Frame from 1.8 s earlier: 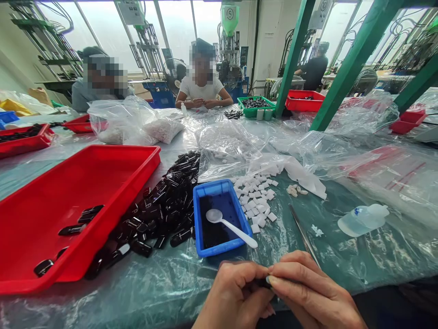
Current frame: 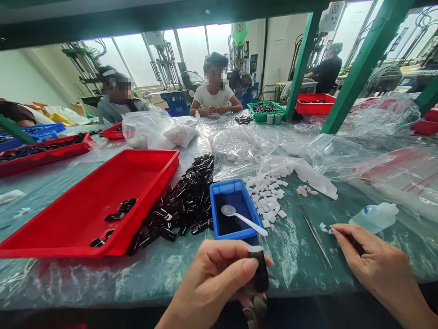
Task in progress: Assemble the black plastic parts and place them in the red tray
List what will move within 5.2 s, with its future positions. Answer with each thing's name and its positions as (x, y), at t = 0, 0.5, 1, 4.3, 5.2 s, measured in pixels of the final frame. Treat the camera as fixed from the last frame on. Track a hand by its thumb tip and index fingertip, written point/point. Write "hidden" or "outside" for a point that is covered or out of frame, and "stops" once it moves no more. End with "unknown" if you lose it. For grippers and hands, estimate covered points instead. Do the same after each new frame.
black plastic part: (259, 269) (201, 198) (262, 267) (306, 284) (305, 289)
small whitish wiping scrap: (329, 229) hidden hidden hidden (319, 273)
left hand: (259, 254)/(272, 265) (202, 195)/(213, 205) (262, 264)/(274, 263) (316, 283)/(308, 287) (309, 293)/(301, 292)

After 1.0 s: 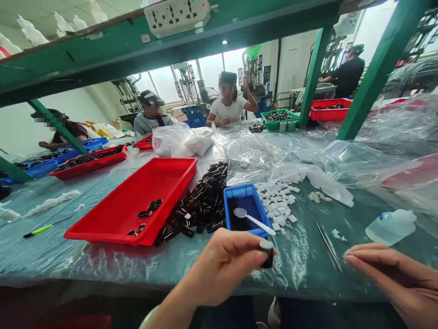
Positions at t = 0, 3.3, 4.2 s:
black plastic part: (266, 254) (310, 278) (311, 286)
left hand: (266, 251)/(278, 253) (316, 275)/(311, 281) (314, 287)/(308, 290)

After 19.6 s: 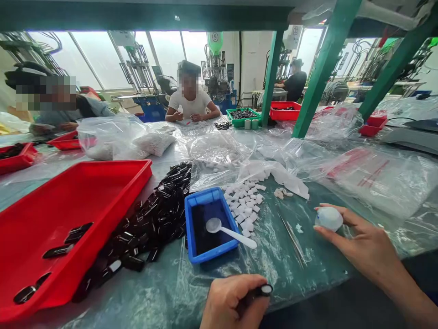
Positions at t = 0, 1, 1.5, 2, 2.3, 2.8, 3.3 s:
translucent glue bottle: (329, 218) (285, 267) (287, 268) (283, 269) (282, 270) (289, 270) (282, 269)
right hand: (318, 224)/(318, 211) (310, 266)/(275, 257) (312, 292)/(278, 260) (304, 280)/(272, 261) (303, 274)/(272, 265) (312, 283)/(278, 263) (304, 265)/(274, 264)

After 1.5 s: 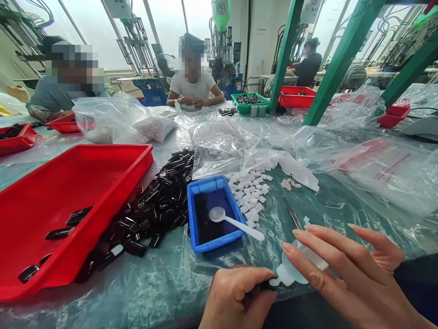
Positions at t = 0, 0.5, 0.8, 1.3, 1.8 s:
left hand: (268, 289)/(277, 283) (268, 288)/(276, 287) (269, 288)/(277, 292) (267, 289)/(278, 283) (268, 290)/(273, 293)
right hand: (326, 289)/(286, 253) (315, 276)/(280, 254) (315, 269)/(280, 258) (325, 281)/(286, 256) (317, 261)/(282, 257)

